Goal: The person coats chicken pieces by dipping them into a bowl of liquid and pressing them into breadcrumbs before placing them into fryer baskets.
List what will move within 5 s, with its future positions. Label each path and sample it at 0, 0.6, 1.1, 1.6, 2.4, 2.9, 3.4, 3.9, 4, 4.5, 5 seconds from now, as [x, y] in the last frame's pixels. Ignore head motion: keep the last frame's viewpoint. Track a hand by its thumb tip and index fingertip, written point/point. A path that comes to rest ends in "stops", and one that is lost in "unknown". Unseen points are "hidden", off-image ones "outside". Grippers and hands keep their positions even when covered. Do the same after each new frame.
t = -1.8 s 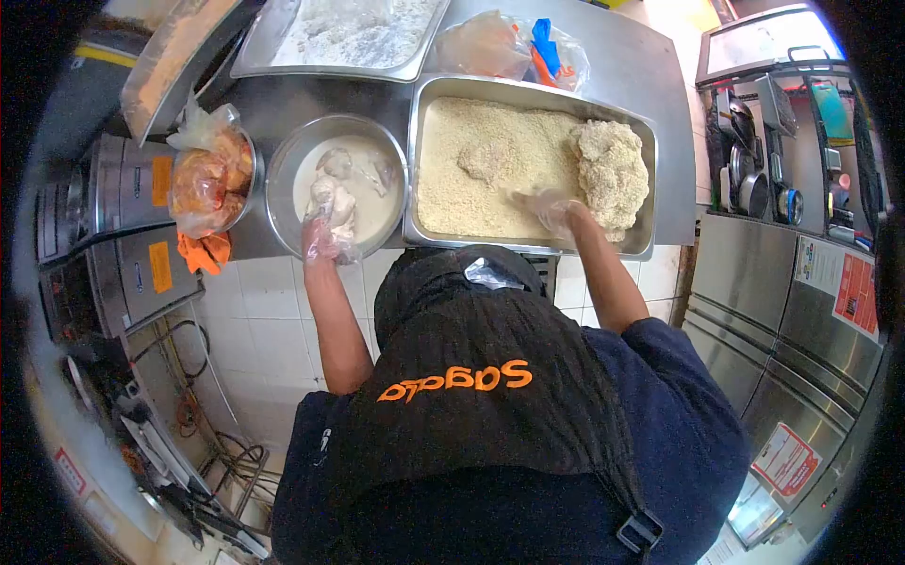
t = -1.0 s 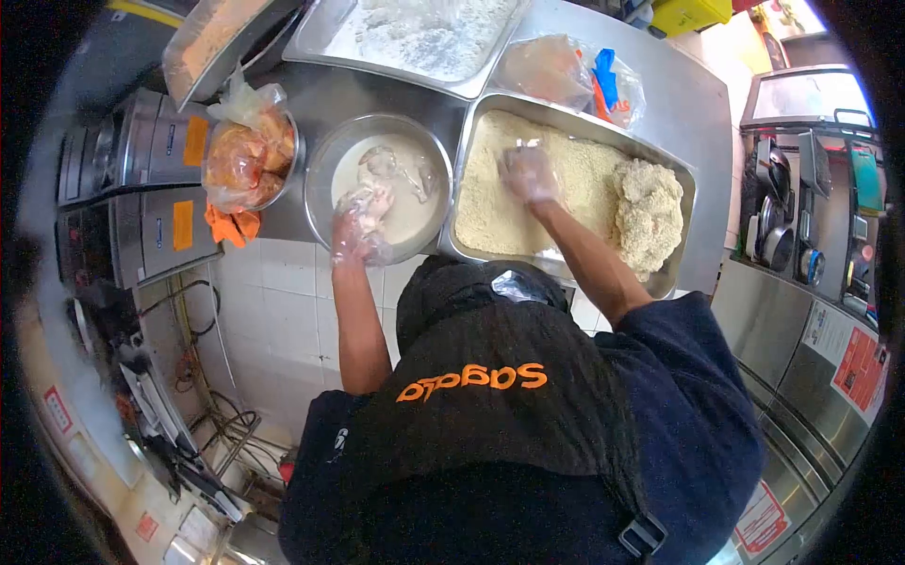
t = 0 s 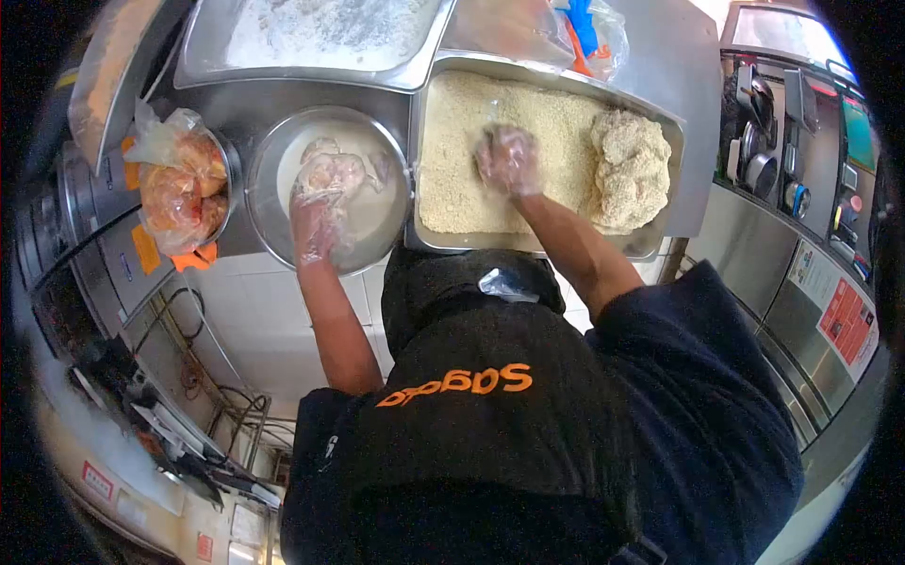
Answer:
breaded chicken piece: [503, 153] [520, 190] [500, 167] [512, 159] hidden hidden hidden hidden hidden [511, 177] [528, 166]
plump chicken piece: [334, 174] [313, 192] [314, 207] [303, 203] [312, 201] [319, 189] [317, 206] [319, 199] [319, 196] [318, 205] [321, 205]
left hand: [327, 193]/[325, 170] [302, 205]/[305, 188] [305, 211]/[306, 192] [292, 207]/[297, 195] [301, 197]/[305, 190] [303, 183]/[310, 183] [307, 200]/[310, 189] [306, 191]/[309, 183] [305, 188]/[309, 181] [306, 201]/[312, 189] [310, 203]/[310, 189]
right hand: [484, 147]/[491, 137] [506, 172]/[524, 163] [519, 191]/[525, 162] [457, 184]/[445, 163] [476, 133]/[490, 106] [472, 136]/[483, 112] [489, 143]/[499, 122] [492, 121]/[502, 104] [490, 119]/[501, 101] [496, 159]/[511, 135] [543, 187]/[544, 169]

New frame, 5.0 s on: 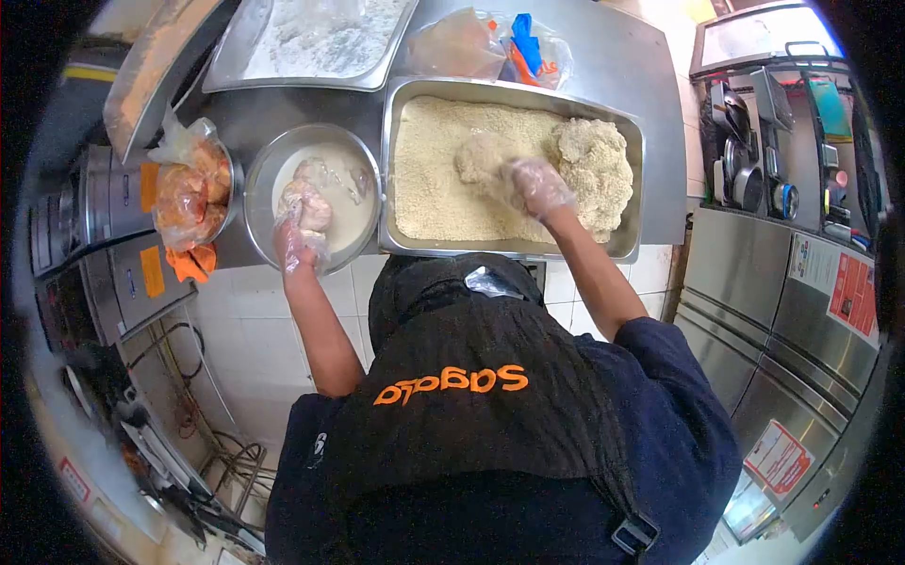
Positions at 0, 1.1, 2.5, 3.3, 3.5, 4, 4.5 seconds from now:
right hand: [503, 187]/[503, 172] [456, 169]/[467, 167] [470, 155]/[478, 153] [449, 135]/[461, 112] [460, 146]/[470, 125] [466, 173]/[481, 146] [468, 175]/[485, 152]

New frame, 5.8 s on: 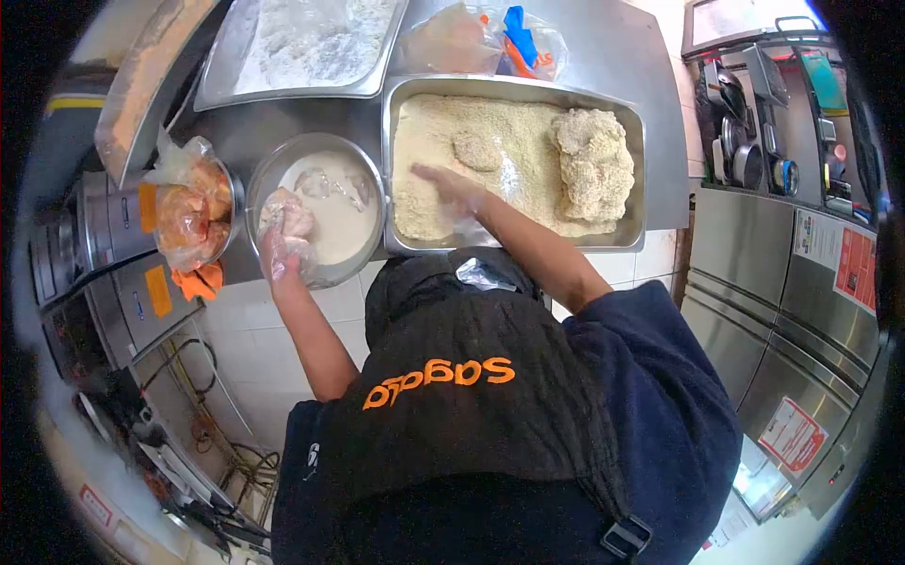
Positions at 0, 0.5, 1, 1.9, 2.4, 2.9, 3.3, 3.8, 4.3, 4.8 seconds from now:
breaded chicken piece: [477, 150] hidden hidden hidden hidden [473, 183] [480, 173] [481, 162] hidden hidden
plump chicken piece: [288, 215] [283, 224] [290, 223] [294, 239] [289, 239] [308, 212] [310, 218] [308, 219] [301, 228] [301, 228]
left hand: [281, 209]/[285, 202] [276, 218]/[278, 212] [281, 216]/[285, 214] [284, 235]/[286, 230] [279, 233]/[282, 230] [296, 208]/[301, 205] [301, 210]/[304, 204] [298, 213]/[303, 207] [292, 221]/[297, 212] [292, 227]/[296, 222]
right hand: [429, 185]/[414, 169] [450, 149]/[462, 143] [457, 147]/[467, 141] [477, 142]/[486, 136] [464, 147]/[477, 145] [474, 202]/[491, 199] [477, 170]/[482, 166] [492, 212]/[497, 201] [450, 175]/[440, 154] [452, 151]/[466, 136]

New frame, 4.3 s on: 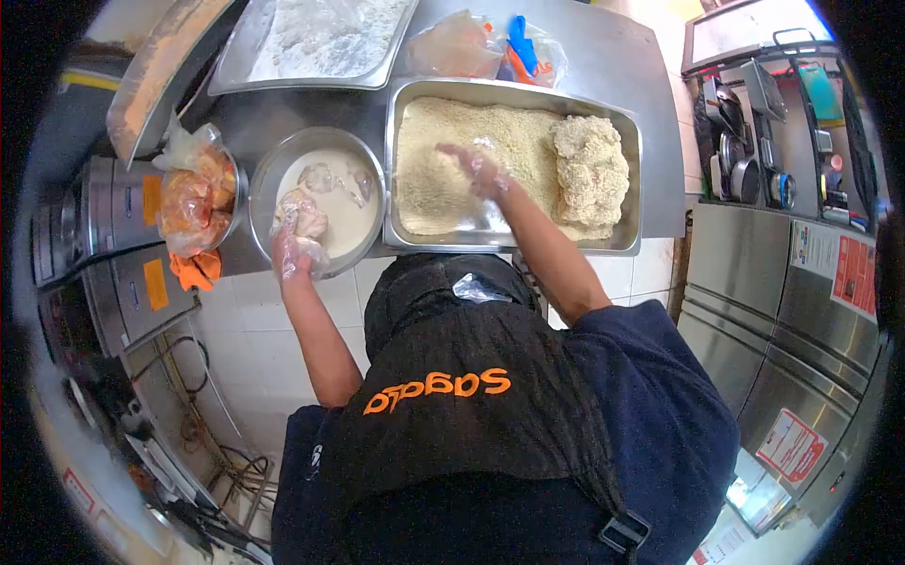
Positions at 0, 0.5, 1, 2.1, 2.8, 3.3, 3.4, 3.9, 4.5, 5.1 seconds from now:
breaded chicken piece: hidden hidden hidden [477, 162] [502, 160] [598, 145] [584, 140] stops
plump chicken piece: [303, 218] [302, 225] [290, 236] [298, 210] [297, 216] [298, 212] [296, 213] [274, 217] [456, 146] [452, 169]
left hand: [294, 210]/[299, 203] [293, 216]/[297, 213] [284, 217]/[291, 218] [292, 200]/[295, 194] [291, 212]/[294, 202] [295, 223]/[294, 216] [290, 224]/[289, 215] [278, 218]/[276, 202] [472, 143]/[476, 141] [316, 193]/[312, 176]
right hand: [450, 172]/[441, 152] [453, 151]/[467, 137] [451, 145]/[463, 134] [468, 145]/[488, 139] [513, 167]/[530, 159] [609, 143]/[616, 140] [587, 130]/[593, 126] [426, 184]/[426, 162] [529, 137]/[532, 134] [492, 125]/[489, 124]

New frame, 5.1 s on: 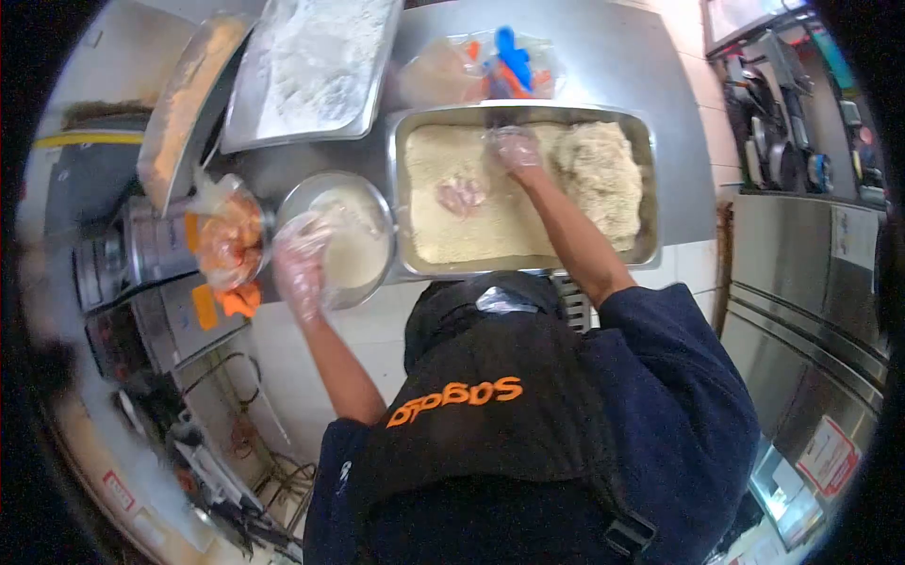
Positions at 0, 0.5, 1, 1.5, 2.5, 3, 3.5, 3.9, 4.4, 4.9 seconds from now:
plump chicken piece: [461, 195] [461, 195] hidden hidden [471, 193] [477, 166] [477, 166] [473, 151] [473, 159] [472, 166]
elongated chicken piece: [339, 215] [339, 212] [340, 224] [332, 230] [344, 230] [340, 232] [337, 234] [334, 236] [325, 227] [332, 236]
left hand: [321, 240]/[316, 224] [354, 212]/[330, 209] [343, 226]/[335, 212] [341, 244]/[338, 233] [337, 226]/[346, 214] unknown
right hand: [496, 146]/[494, 144] [524, 200]/[526, 204] [437, 137]/[436, 134] [444, 183]/[453, 170] [461, 205]/[476, 185] [493, 208]/[511, 193] [440, 228]/[430, 200] [460, 146]/[480, 143] [444, 172]/[458, 165] [448, 179]/[463, 153]

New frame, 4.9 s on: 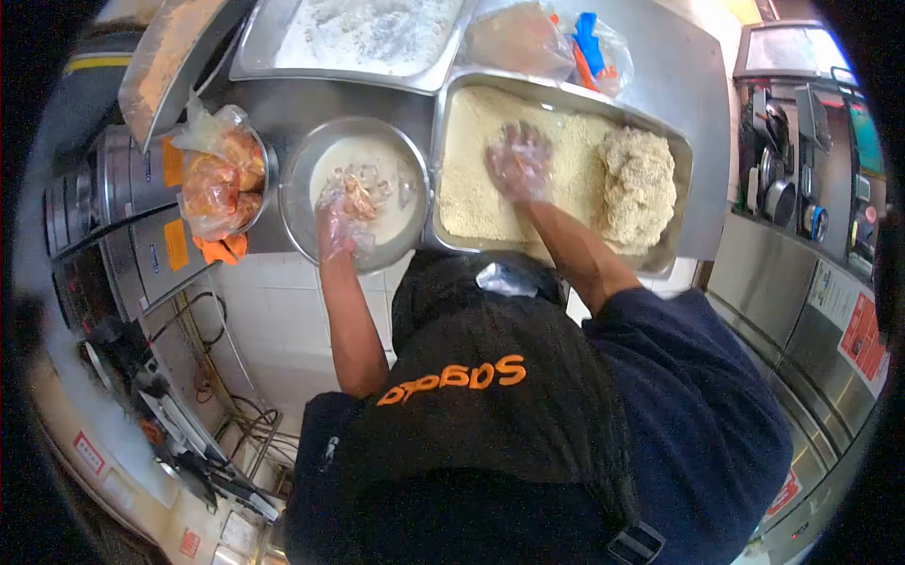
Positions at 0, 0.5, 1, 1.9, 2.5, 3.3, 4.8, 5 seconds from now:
plump chicken piece: [521, 144] [518, 151] [543, 159] [521, 155] [560, 175] [554, 164] hidden hidden
elongated chicken piece: [355, 194] [359, 195] [351, 189] [355, 195] [356, 198] [347, 191] [311, 212] [324, 210]
left hand: [341, 183]/[348, 176] [352, 188]/[355, 175] [348, 191]/[351, 179] [356, 202]/[354, 183] [340, 191]/[345, 180] [340, 204]/[335, 194] [304, 218]/[307, 201] [318, 218]/[321, 200]
right hand: [496, 153]/[515, 129] [509, 170]/[522, 176] [553, 167]/[559, 158] [508, 160]/[519, 152] [554, 172]/[566, 165] [552, 170]/[574, 156] [479, 191]/[480, 165] [525, 160]/[535, 148]

